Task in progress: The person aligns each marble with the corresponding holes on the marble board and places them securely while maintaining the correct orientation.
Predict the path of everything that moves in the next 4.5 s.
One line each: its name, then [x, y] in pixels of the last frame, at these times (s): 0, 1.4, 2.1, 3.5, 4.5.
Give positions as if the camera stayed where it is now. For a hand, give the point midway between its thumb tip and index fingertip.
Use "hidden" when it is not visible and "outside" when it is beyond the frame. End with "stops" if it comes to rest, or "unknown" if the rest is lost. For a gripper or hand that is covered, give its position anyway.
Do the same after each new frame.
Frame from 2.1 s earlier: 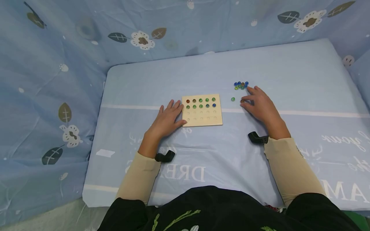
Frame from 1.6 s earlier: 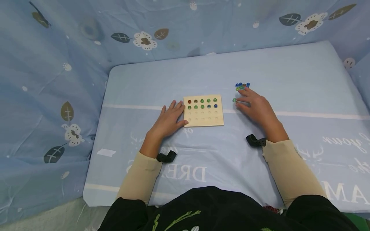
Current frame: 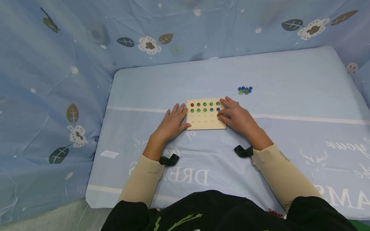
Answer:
green glass marble: [237, 103] [237, 103] [237, 106] [222, 118] [219, 121]
right hand: [217, 117] [235, 104] [237, 106] [222, 119] [219, 122]

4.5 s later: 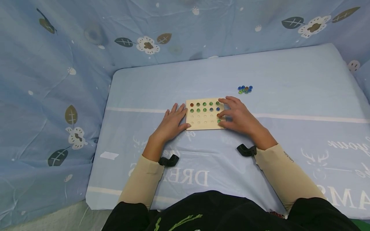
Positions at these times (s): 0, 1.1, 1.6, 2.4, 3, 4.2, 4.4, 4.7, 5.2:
blue glass marble: [251, 87] hidden [250, 88] [251, 88] [251, 90] [217, 114] [214, 117] [213, 117] [211, 117]
right hand: [218, 122] [244, 95] [250, 91] [251, 89] [251, 89] [217, 116] [214, 118] unknown

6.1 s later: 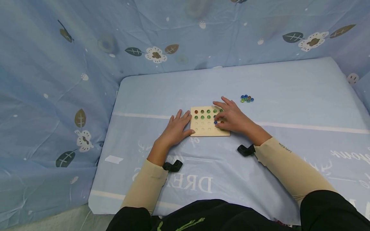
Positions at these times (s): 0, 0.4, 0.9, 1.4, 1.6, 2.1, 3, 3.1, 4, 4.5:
blue glass marble: [252, 99] [252, 99] [252, 99] [252, 100] [253, 100] [253, 100] [252, 100] [252, 100] [242, 101] [225, 115]
right hand: [215, 124] [214, 124] [221, 116] [245, 99] [250, 100] [253, 100] [253, 101] [252, 101] [242, 102] [225, 117]

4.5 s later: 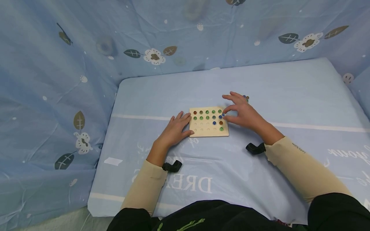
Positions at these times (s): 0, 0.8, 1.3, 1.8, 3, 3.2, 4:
blue glass marble: [223, 115] [216, 126] [214, 128] stops
right hand: [223, 117] [215, 129] [214, 130] [214, 131] [225, 112] [234, 104] [248, 103]

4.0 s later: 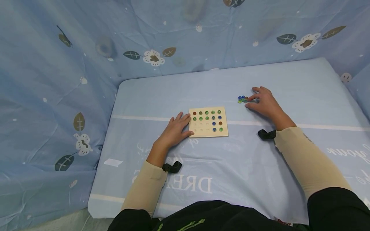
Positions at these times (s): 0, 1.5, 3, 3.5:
green glass marble: [246, 101] [245, 100] [208, 122] [207, 123]
right hand: [247, 103] [245, 100] [207, 124] [206, 125]

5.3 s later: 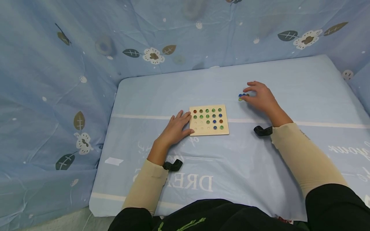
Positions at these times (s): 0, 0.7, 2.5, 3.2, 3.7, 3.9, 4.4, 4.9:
reddish-brown glass marble: [247, 96] [247, 96] [240, 94] [217, 112] [210, 124] [209, 127] stops
right hand: [241, 95] [246, 95] [238, 95] [216, 114] [209, 127] [208, 128] stops

